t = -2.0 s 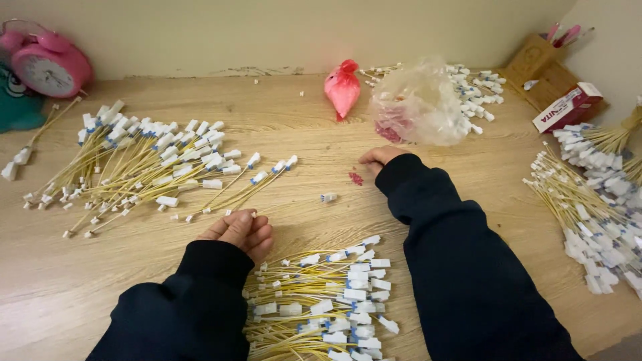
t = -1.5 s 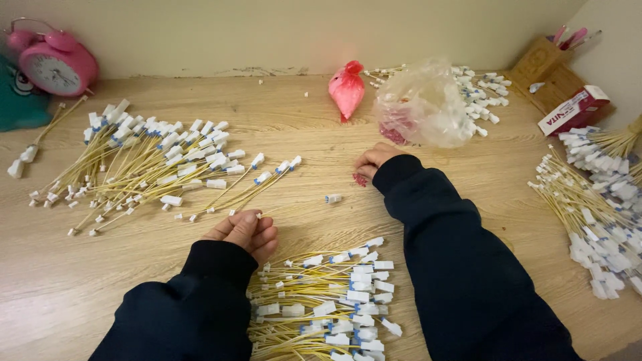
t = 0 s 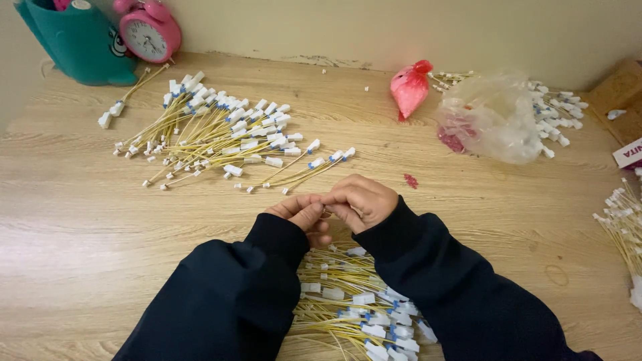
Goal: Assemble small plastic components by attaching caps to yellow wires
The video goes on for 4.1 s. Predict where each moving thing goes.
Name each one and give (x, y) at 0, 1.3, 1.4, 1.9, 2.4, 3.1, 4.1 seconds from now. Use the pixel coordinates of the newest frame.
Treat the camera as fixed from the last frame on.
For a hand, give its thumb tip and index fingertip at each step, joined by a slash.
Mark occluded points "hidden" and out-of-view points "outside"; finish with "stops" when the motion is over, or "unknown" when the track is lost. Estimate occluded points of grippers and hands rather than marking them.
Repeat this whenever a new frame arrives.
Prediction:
yellow wire with white connectors: (331, 212) (336, 204) (337, 203) (330, 212) (328, 213) (328, 210) (352, 202)
left hand: (321, 204)/(324, 203) (312, 199)/(310, 190) (314, 202)/(315, 194) (316, 200)/(319, 205) (317, 200)/(320, 205) (318, 203)/(323, 208) (318, 201)/(321, 203)

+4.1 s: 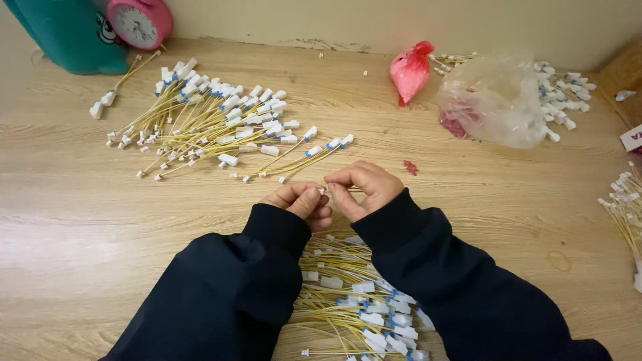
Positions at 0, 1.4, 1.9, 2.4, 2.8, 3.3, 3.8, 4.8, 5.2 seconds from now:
yellow wire with white connectors: (351, 191) (306, 163) stops
yellow wire with white connectors: hidden hidden (353, 210) (363, 189) (366, 192) (350, 186) (349, 186) (350, 192) (339, 206)
left hand: (316, 190)/(319, 191) (275, 169)/(265, 160) (307, 185)/(306, 173) (317, 187)/(326, 191) (321, 198)/(326, 192) (309, 201)/(313, 195) (311, 197)/(313, 192) (317, 199)/(317, 191) (332, 201)/(333, 195)
right hand: (331, 184)/(325, 180) (380, 226)/(373, 214) (382, 215)/(384, 209) (397, 200)/(398, 196) (398, 196)/(399, 191) (437, 156)/(431, 148) (423, 175)/(415, 171) (399, 170)/(401, 169) (335, 185)/(337, 191)

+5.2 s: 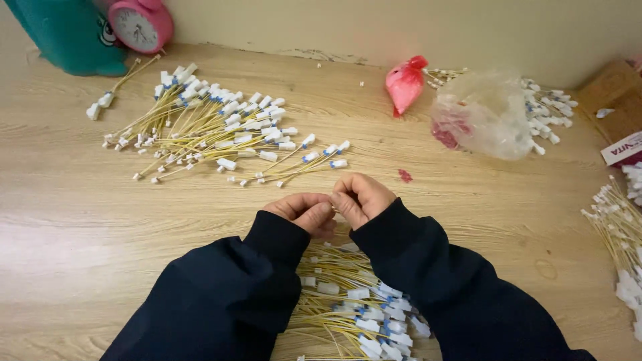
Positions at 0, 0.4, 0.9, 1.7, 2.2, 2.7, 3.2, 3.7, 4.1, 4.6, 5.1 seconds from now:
left hand: (329, 206)/(330, 201) (324, 203)/(326, 203) (325, 201)/(328, 203) (320, 202)/(324, 204) (318, 198)/(322, 197) (319, 198)/(323, 203) (317, 197)/(319, 200) (321, 201)/(320, 204) (323, 203)/(321, 206) (320, 203)/(320, 206) (328, 211)/(326, 217)
right hand: (333, 190)/(335, 197) (332, 198)/(335, 197) (328, 203)/(328, 198) (328, 203)/(323, 197) (332, 199)/(328, 194) (333, 198)/(326, 195) (331, 202)/(326, 198) (332, 202)/(326, 202) (332, 203)/(327, 204) (333, 206)/(327, 197) (332, 215)/(331, 204)

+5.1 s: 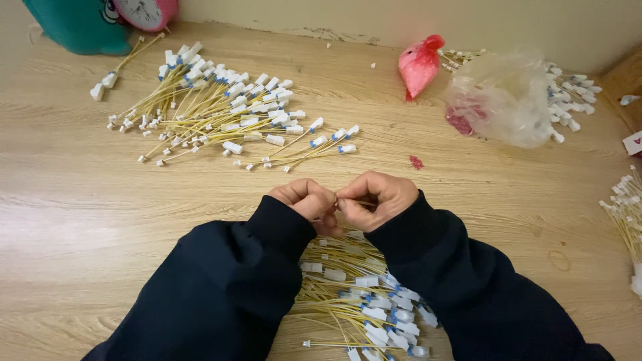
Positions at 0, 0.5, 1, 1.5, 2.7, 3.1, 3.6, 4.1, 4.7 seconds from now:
yellow wire with white connectors: (356, 202) (353, 199) (353, 201) (340, 205) (290, 150) stops
yellow wire with white connectors: hidden hidden hidden hidden (368, 227) (364, 207) (362, 201) (364, 197) (359, 197)
left hand: (336, 198)/(334, 204) (329, 189)/(329, 194) (332, 193)/(330, 199) (337, 196)/(336, 201) (326, 188)/(327, 178) (337, 198)/(341, 195) (337, 201)/(337, 201) (332, 192)/(338, 199) (320, 192)/(318, 197)
right hand: (340, 202)/(339, 190) (339, 197)/(337, 185) (340, 197)/(338, 189) (342, 197)/(341, 190) (363, 238)/(367, 226) (365, 212)/(371, 203) (363, 208)/(366, 200) (357, 201)/(358, 195) (442, 152)/(442, 143)

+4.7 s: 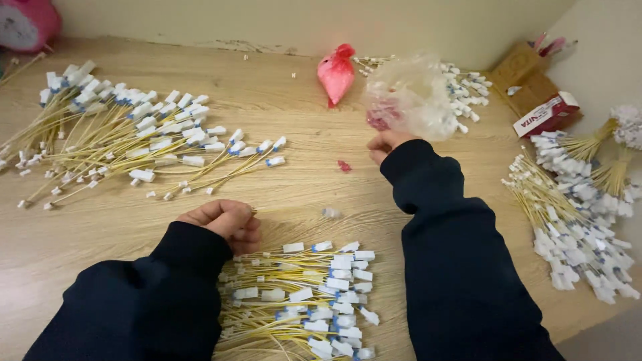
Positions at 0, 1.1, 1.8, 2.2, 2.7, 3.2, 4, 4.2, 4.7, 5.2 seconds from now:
yellow wire with white connectors: (293, 209) (292, 205) (296, 207) (295, 207) (296, 206) (295, 213) (283, 218) (282, 219) (279, 218) (278, 214)
left hand: (252, 210)/(251, 216) (247, 202)/(248, 211) (253, 204)/(252, 212) (252, 204)/(252, 213) (256, 204)/(255, 212) (261, 208)/(262, 210) (279, 214)/(277, 222) (279, 213)/(277, 224) (275, 209)/(276, 221) (274, 206)/(275, 215)
right hand: (370, 153)/(369, 144) (362, 175)/(362, 173) (349, 177)/(361, 182) (355, 182)/(363, 183) (358, 178)/(362, 177) (305, 203)/(310, 203) (284, 220)/(291, 216) (283, 224)/(291, 216) (281, 221)/(287, 217) (280, 218)/(286, 213)

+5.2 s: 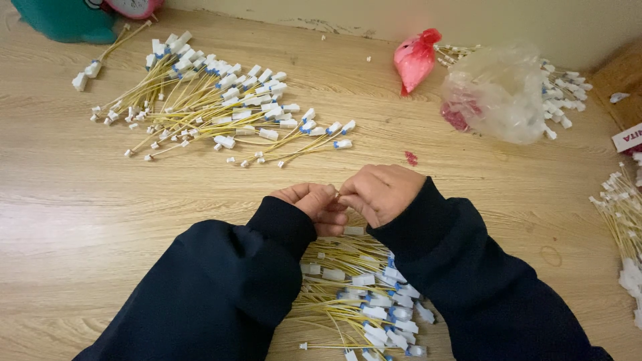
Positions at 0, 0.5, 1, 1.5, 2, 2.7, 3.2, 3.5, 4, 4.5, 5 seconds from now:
yellow wire with white connectors: (339, 197) (334, 191) (338, 198) (343, 194) (334, 188) (354, 196) (340, 198) stops
left hand: (336, 188)/(334, 197) (328, 182)/(329, 191) (337, 192)/(332, 203) (339, 194)/(339, 198) (328, 186)/(331, 193) (317, 175)/(323, 188) (325, 180)/(326, 185) (327, 181)/(327, 186) (329, 185)/(328, 190) stops
right hand: (342, 200)/(348, 196) (333, 195)/(338, 194) (344, 193)/(341, 203) (344, 189)/(340, 192) (339, 186)/(333, 192) (339, 185)/(332, 181) (338, 187)/(334, 189) (335, 192)/(331, 196) (331, 186)/(331, 184) (335, 186)/(337, 190) (338, 191)/(335, 187)

